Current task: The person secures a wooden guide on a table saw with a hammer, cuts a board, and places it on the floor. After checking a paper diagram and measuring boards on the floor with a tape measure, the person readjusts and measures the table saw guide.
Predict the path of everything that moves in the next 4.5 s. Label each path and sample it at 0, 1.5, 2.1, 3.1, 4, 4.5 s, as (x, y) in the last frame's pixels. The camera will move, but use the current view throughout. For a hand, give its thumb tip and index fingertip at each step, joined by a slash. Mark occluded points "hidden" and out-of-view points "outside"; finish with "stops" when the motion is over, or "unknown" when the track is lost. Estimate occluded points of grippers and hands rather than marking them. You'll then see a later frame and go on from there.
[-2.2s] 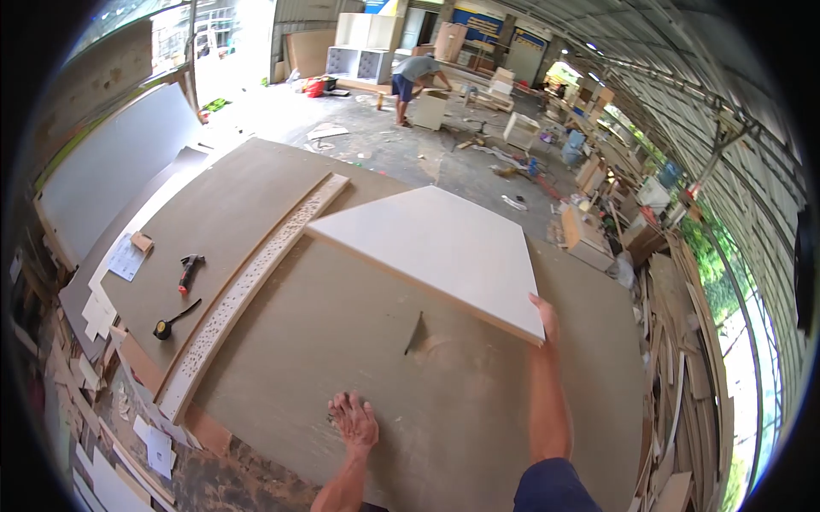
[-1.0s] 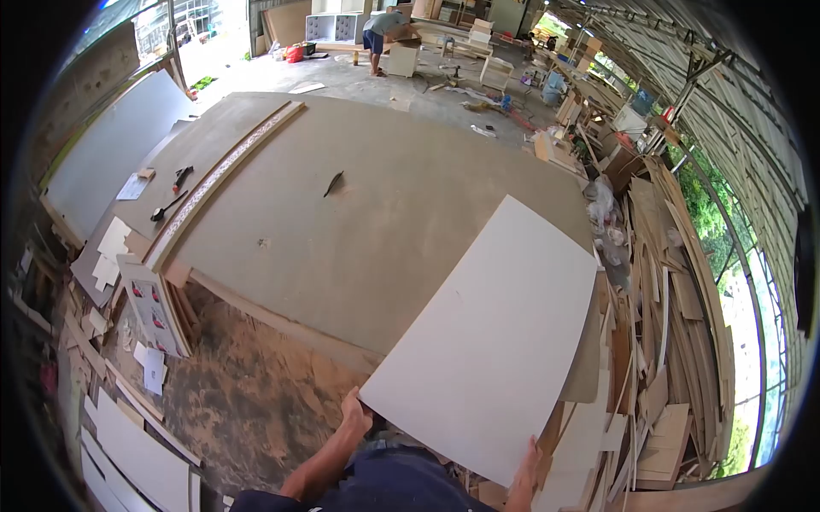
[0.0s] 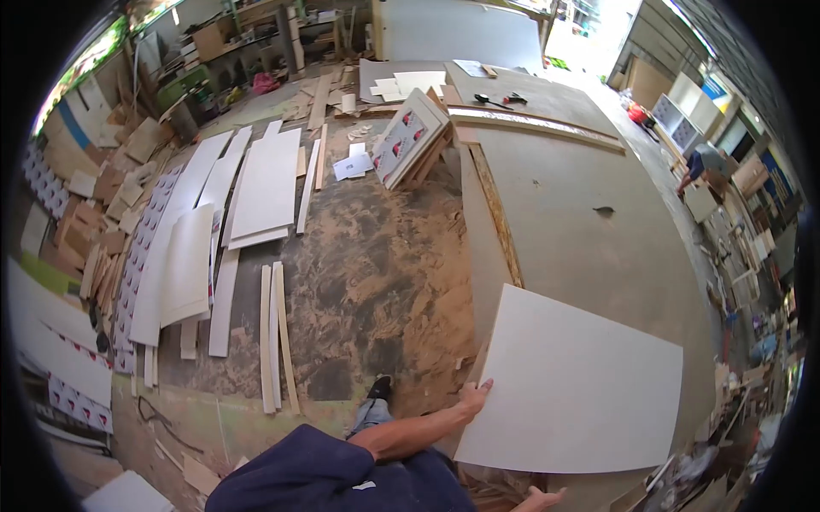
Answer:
white rectangular board: (577, 387) (306, 241) (218, 255) (242, 208) (273, 166) (273, 166)
left hand: (492, 379)/(482, 392) (200, 267)/(206, 290) (162, 337)/(175, 340) (222, 227)/(229, 237) (253, 206)/(252, 205) (244, 287)/(244, 291)
right hand: (567, 492)/(560, 490) (410, 335)/(397, 320) (279, 246)/(282, 255) (279, 199)/(282, 204) (323, 232)/(328, 239) (321, 247)/(325, 251)

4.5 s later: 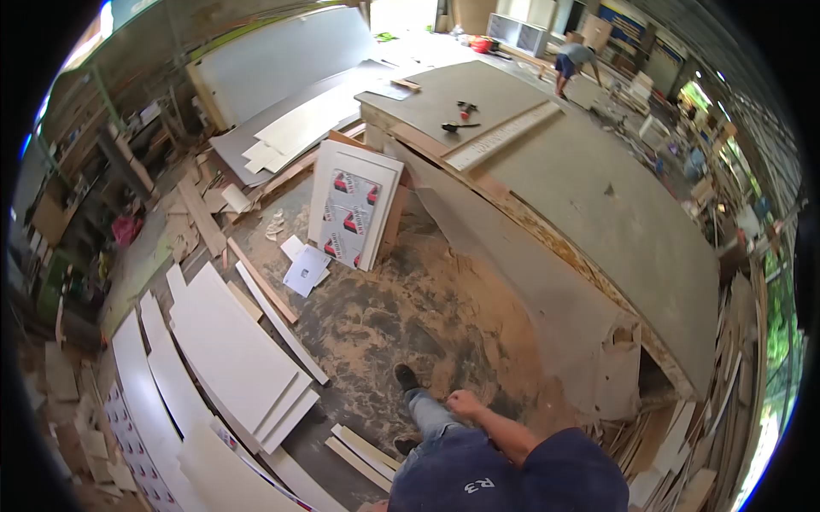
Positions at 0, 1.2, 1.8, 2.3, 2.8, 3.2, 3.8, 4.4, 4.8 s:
long T-shaped wooden saw guide: (504, 134) (504, 134) (514, 127) (510, 130) (508, 132) (485, 91) stops
left hand: (386, 492)/(390, 494) (462, 169)/(455, 162) (480, 164)/(468, 144) (480, 163)/(467, 144) (477, 152)/(466, 141) (396, 102)/(392, 98) stops
right hand: (448, 402)/(448, 399) (500, 225)/(496, 229) (496, 199)/(493, 203) (498, 200)/(494, 202) (499, 202)/(495, 209) (487, 146)/(487, 152) (415, 102)/(420, 99) stops

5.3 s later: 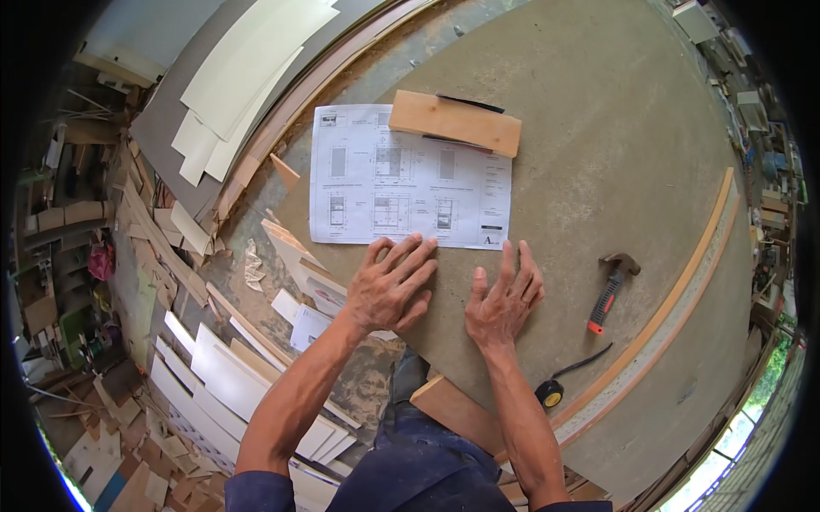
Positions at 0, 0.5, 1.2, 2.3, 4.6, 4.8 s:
left hand: (422, 293)/(432, 263) (422, 293)/(431, 263) (421, 295)/(430, 265) (396, 465)/(396, 462) (444, 470)/(455, 471) (438, 470)/(449, 468)
right hand: (485, 272)/(503, 245) (483, 272)/(501, 247) (480, 274)/(499, 247) (530, 399)/(542, 386) (426, 418)/(426, 400) (425, 418)/(423, 402)

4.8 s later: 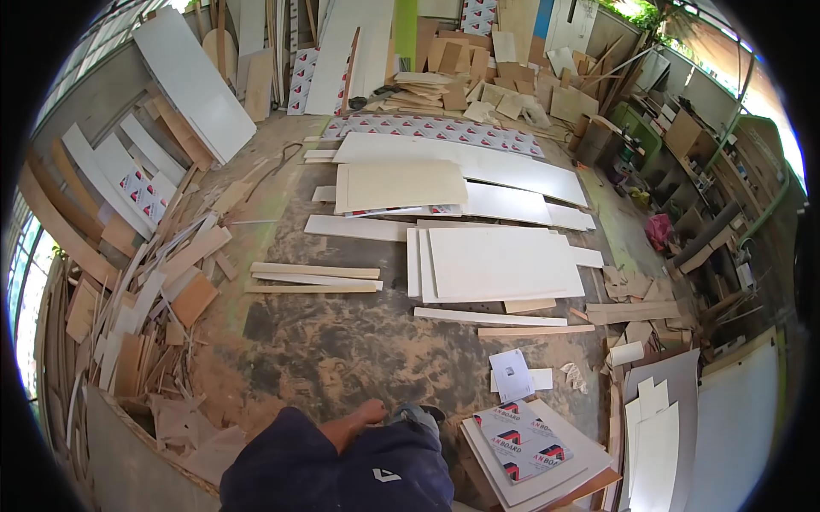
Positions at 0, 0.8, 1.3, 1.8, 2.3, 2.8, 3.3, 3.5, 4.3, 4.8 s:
left hand: (387, 413)/(377, 420) (362, 413)/(353, 417) (362, 405)/(356, 407) (351, 392)/(347, 399) (306, 383)/(299, 390) (265, 367)/(257, 376) (289, 384)/(287, 389) (309, 380)/(307, 382) (317, 381)/(315, 381) (396, 393)/(393, 392)
right hand: (509, 504)/outside (505, 495)/(522, 502) (496, 479)/(515, 484) (466, 444)/(488, 447) (426, 415)/(450, 415) (425, 451)/(448, 457) outside outside outside outside

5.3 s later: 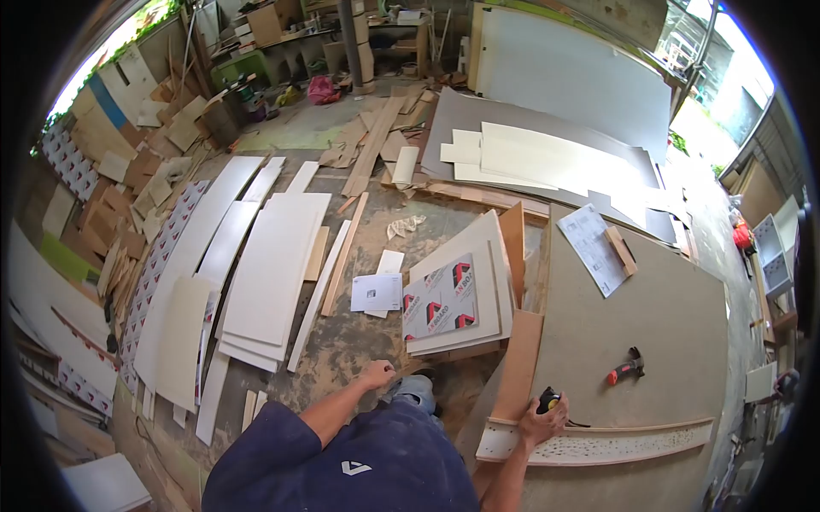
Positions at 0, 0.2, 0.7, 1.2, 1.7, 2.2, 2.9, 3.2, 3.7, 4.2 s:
black and yellow tape measure: (548, 401) (549, 401) (550, 399) (314, 439) outside (163, 488) (162, 448) (160, 430) (167, 405) (167, 401)
left hand: (395, 374)/(393, 373) (413, 364)/(412, 362) (383, 357)/(385, 356) (281, 439)/(289, 429) outside outside (119, 474)/(122, 473) (155, 459)/(156, 461) stops
right hand: (538, 404)/(565, 395) (538, 401)/(565, 395) (540, 392)/(562, 395) (309, 446)/(315, 430) outside (180, 489)/(175, 482) (161, 452)/(163, 448) (158, 430)/(161, 428) (164, 404)/(167, 402) (165, 400)/(169, 398)

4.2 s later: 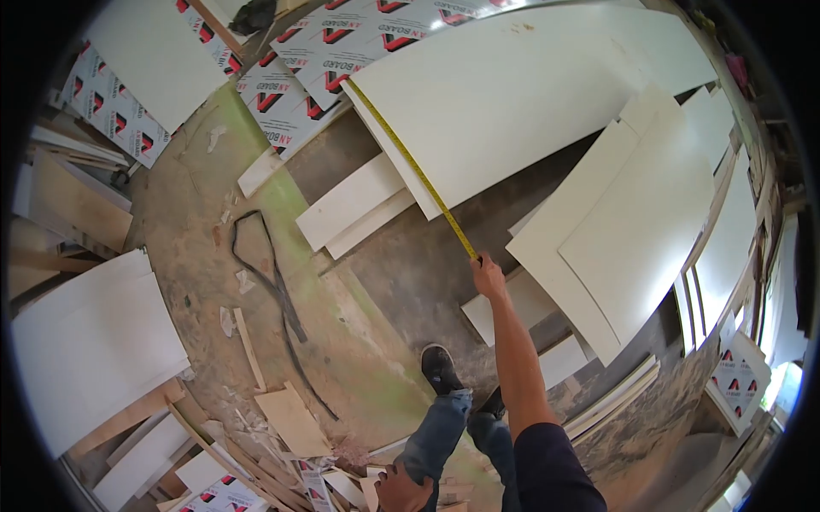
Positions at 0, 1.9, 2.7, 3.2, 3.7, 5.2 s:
black and yellow tape measure: (478, 262) outside outside outside outside hidden
left hand: (430, 482)/(399, 463) (500, 463)/(515, 445) (646, 477)/(643, 470) (715, 459)/(714, 453) (713, 491)/(712, 487) (723, 495)/(725, 492)
right hand: (472, 260)/(479, 255) outside outside outside outside unknown

